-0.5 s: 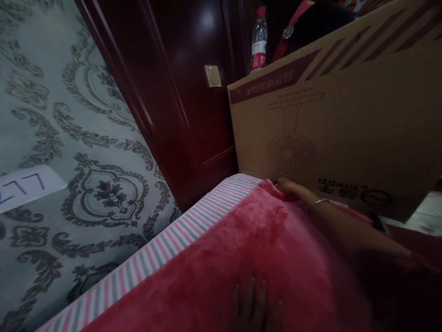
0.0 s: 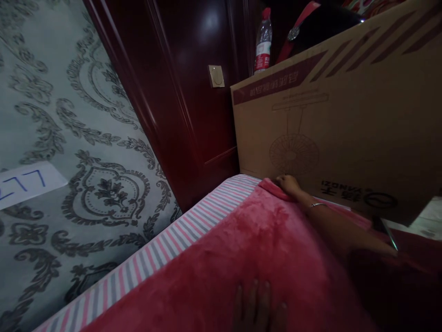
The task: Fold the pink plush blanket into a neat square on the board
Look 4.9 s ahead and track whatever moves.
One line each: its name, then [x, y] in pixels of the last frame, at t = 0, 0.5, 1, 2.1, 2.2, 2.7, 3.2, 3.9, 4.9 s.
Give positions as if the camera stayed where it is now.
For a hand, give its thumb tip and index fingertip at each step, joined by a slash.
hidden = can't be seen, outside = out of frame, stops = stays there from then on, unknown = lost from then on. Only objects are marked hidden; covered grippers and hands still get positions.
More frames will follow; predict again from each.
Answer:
pink plush blanket: [228, 266] [227, 267] [216, 278] [230, 290] [228, 285] [237, 276] [235, 299] outside outside
right hand: [276, 180]/[274, 184] [269, 183]/[269, 184] [313, 206]/[318, 208] [280, 188]/[282, 184] [273, 187]/[273, 180] [267, 182]/[261, 178] [320, 199]/[319, 198] [355, 210]/[358, 211] unknown

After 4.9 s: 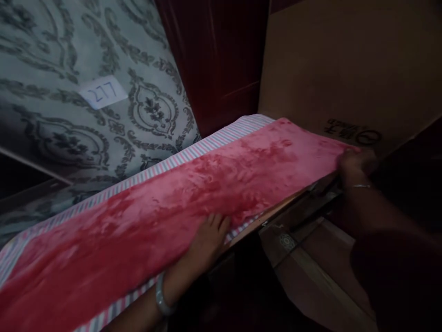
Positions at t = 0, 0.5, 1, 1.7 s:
pink plush blanket: [186, 203] [191, 202] [188, 209] [200, 212]
left hand: [230, 234]/[231, 221] [152, 266]/[162, 250] [153, 241]/[159, 230] [136, 194]/[139, 193]

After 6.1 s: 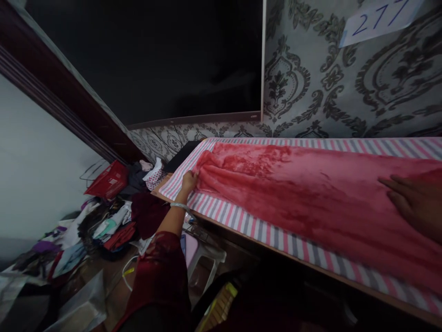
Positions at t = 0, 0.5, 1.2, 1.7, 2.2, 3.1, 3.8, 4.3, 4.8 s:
pink plush blanket: [352, 203] [353, 208] [321, 203] [277, 199] [253, 192] [287, 204] [318, 200] [348, 208] [345, 206]
left hand: [196, 173]/[194, 177] [184, 183]/[181, 187] [190, 185]/[187, 186] [190, 188]/[186, 185] [189, 188]/[186, 186] [191, 187]/[185, 185] [190, 183]/[183, 183] [191, 183]/[185, 184] [218, 205]/[219, 200]
right hand: [386, 194]/[376, 178] [385, 194]/[376, 179] [274, 163]/[267, 163] [222, 160]/[221, 160] [220, 141]/[220, 143] [255, 150]/[259, 152] [295, 147]/[293, 150] [320, 190]/[313, 178] [338, 203]/[330, 187]

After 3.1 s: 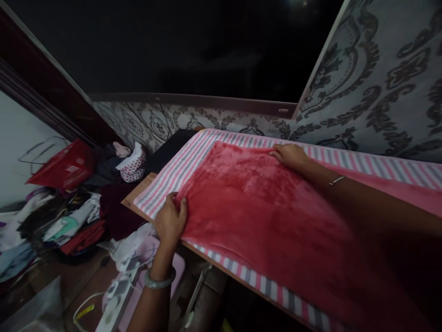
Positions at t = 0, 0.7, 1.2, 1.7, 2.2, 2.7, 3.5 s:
pink plush blanket: [318, 240] [361, 241] [418, 268] [417, 267] [434, 271] outside outside
left hand: [183, 198]/[174, 193] [182, 195]/[171, 191] [183, 194]/[174, 192] [225, 237]/[226, 227] [212, 239]/[225, 236] [273, 229]/[277, 207] [340, 165]/[325, 165]
right hand: [269, 154]/[272, 156] [323, 158]/[317, 160] [366, 228]/[350, 205] [388, 248]/[369, 219] [387, 245]/[368, 218] [388, 245]/[372, 218] outside

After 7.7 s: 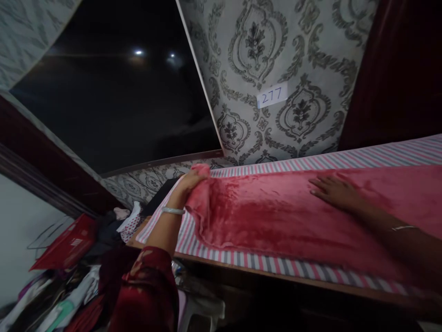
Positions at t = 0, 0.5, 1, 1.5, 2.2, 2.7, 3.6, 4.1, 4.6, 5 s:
pink plush blanket: hidden [354, 212] [374, 211] [370, 212] [353, 216] [351, 217] [341, 216] [351, 216] [362, 217] [372, 217]
right hand: [312, 189]/[309, 181] [278, 189]/[277, 181] [284, 184]/[276, 170] [285, 182]/[281, 169] [267, 191]/[271, 180] [268, 193]/[272, 182] [270, 182]/[269, 174] [270, 180]/[270, 172] [275, 204]/[270, 192] [273, 202]/[270, 191]

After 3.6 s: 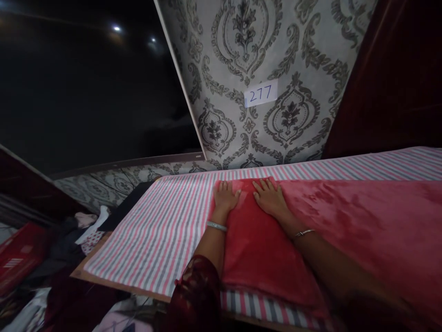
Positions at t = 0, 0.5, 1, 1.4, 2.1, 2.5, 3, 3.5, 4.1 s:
pink plush blanket: [328, 235] [340, 238] [354, 243] [365, 243] [383, 250] [376, 246] [344, 239] [333, 238] [343, 238]
left hand: [238, 190]/[230, 182] [218, 197]/[211, 189] [254, 231]/[249, 212] [211, 234]/[207, 219] [251, 263]/[241, 238] [247, 213]/[246, 196] [262, 210]/[260, 197] [250, 189]/[245, 180] [218, 192]/[210, 185]
right hand: [256, 192]/[254, 182] [256, 191]/[255, 182] [260, 221]/[255, 206] [258, 220]/[255, 204] [267, 249]/[263, 226] [271, 209]/[264, 194] [267, 202]/[261, 193] [258, 191]/[258, 181] [261, 188]/[259, 180]

